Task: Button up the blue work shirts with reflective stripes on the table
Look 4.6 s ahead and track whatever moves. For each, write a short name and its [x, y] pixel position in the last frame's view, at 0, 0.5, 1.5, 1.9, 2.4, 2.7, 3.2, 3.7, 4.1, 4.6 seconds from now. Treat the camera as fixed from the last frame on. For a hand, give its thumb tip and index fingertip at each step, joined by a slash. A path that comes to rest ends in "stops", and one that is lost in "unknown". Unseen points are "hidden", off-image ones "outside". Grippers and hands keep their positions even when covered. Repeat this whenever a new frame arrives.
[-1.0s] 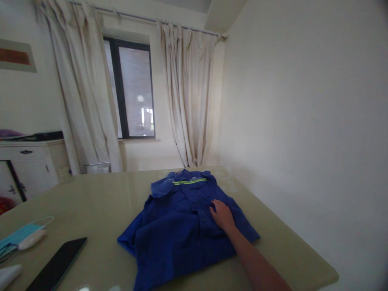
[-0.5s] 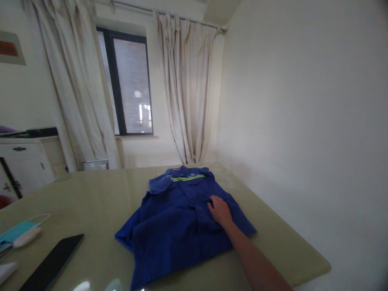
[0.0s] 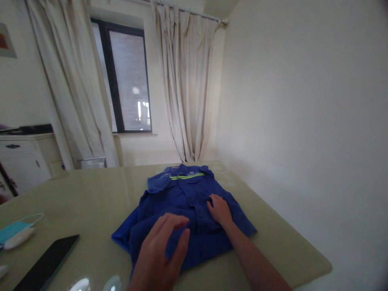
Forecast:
blue work shirt with reflective chest stripe: [184, 206] [182, 199] [174, 194] [173, 194] [174, 192] [173, 193] [173, 193] [174, 195] [173, 196] [175, 204]
left hand: [182, 234]/[180, 218] [168, 216]/[164, 201] [174, 216]/[176, 216] [174, 214]/[179, 218] [177, 206]/[181, 208] [178, 207]/[179, 206] [181, 211]/[178, 219] [178, 210]/[181, 217] [183, 227]/[186, 221] [178, 214]/[177, 223]
right hand: [209, 201]/[208, 196] [199, 196]/[197, 192] [182, 221]/[180, 221] [182, 220]/[181, 222] [183, 214]/[182, 218] [183, 214]/[182, 218] [180, 216]/[182, 220] [181, 215]/[185, 211] [187, 208]/[183, 206] [182, 220]/[180, 220]

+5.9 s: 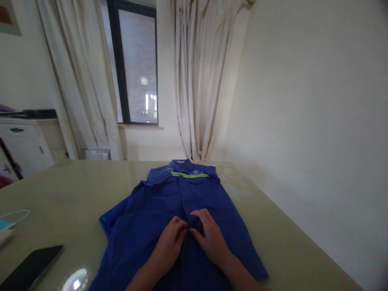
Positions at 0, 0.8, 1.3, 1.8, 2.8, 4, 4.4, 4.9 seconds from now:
blue work shirt with reflective chest stripe: [184, 210] [183, 223] [183, 209] [184, 208] [185, 209] [183, 236] stops
left hand: [186, 229]/[191, 232] [183, 257]/[188, 259] [184, 213]/[182, 224] [186, 212]/[186, 218] [188, 214]/[188, 220] [178, 230]/[179, 234] [181, 214]/[181, 218] [179, 208]/[182, 209]
right hand: [193, 228]/[190, 217] [190, 226]/[188, 221] [190, 222]/[187, 224] [187, 216]/[186, 224] [188, 219]/[188, 224] [183, 219]/[182, 221] [186, 217]/[184, 221] [187, 213]/[183, 218]

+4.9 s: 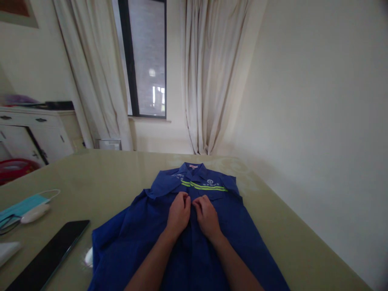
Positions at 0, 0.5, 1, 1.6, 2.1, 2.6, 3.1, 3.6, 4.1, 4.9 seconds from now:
blue work shirt with reflective chest stripe: [192, 221] [190, 218] [190, 217] [192, 216] [188, 214] [185, 213] [187, 218] [189, 218] [193, 221] [197, 220]
left hand: [188, 197]/[190, 199] [188, 196]/[190, 202] [191, 196]/[193, 202] [189, 204]/[191, 207] [174, 197]/[178, 189] [166, 191]/[168, 184] [189, 196]/[192, 191] [195, 195]/[195, 191] [194, 209]/[200, 196] [199, 205]/[206, 200]
right hand: [195, 202]/[192, 206] [194, 202]/[190, 205] [194, 202]/[195, 204] [198, 204]/[192, 198] [192, 205]/[190, 201] [191, 205]/[189, 199] [191, 209]/[187, 212] [193, 210]/[189, 212] [201, 200]/[198, 194] [200, 199]/[197, 200]

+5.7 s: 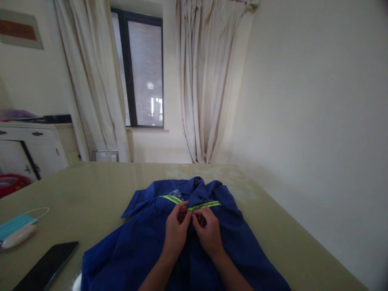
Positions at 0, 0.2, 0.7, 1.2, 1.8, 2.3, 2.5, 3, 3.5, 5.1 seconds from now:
blue work shirt with reflective chest stripe: [190, 233] [190, 232] [188, 232] [191, 233] [190, 235] [190, 233] [194, 231] [192, 223] [191, 222] [184, 232]
left hand: [191, 211]/[189, 203] [191, 212]/[191, 204] [192, 212]/[192, 209] [191, 215]/[193, 211] [186, 217]/[193, 217] [184, 219]/[193, 216] [184, 215]/[189, 212] [186, 198]/[184, 196] [186, 197]/[188, 191] [171, 255]/[174, 232]
right hand: [194, 215]/[192, 217] [193, 216]/[191, 219] [192, 216]/[190, 218] [194, 217]/[192, 223] [192, 216]/[193, 219] [196, 214]/[189, 212] [214, 203]/[211, 195] [207, 210]/[208, 197] [202, 210]/[201, 203] outside/[193, 278]

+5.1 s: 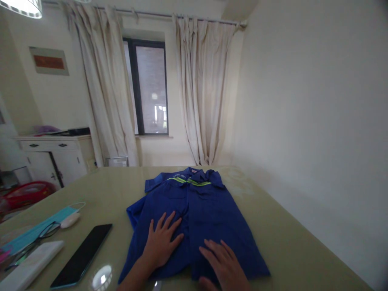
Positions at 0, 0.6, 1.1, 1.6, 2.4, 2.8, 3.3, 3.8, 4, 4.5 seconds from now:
blue work shirt with reflective chest stripe: [190, 217] [195, 221] [198, 219] [202, 218] [133, 194] stops
blue work shirt with reflective back stripe: [135, 213] [135, 213] [135, 213] [135, 213] [174, 239] [233, 259] [186, 246] [198, 239] [208, 227] [209, 213]
left hand: [181, 235]/[182, 219] [188, 248]/[197, 251] unknown
right hand: [203, 273]/[198, 248] [216, 261]/[208, 246] [236, 282]/[230, 232] [204, 194]/[197, 183] [216, 247]/[206, 244] [210, 198]/[202, 194] [234, 251]/[233, 229] unknown

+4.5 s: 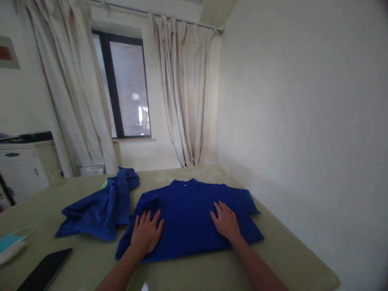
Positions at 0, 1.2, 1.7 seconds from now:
blue work shirt with reflective back stripe: [189, 217] [185, 201] [182, 200]
left hand: [161, 221]/[159, 211] [150, 202]/[149, 192] [146, 196]/[146, 195]
right hand: [212, 211]/[215, 203] [226, 194]/[230, 190] [231, 191]/[229, 190]

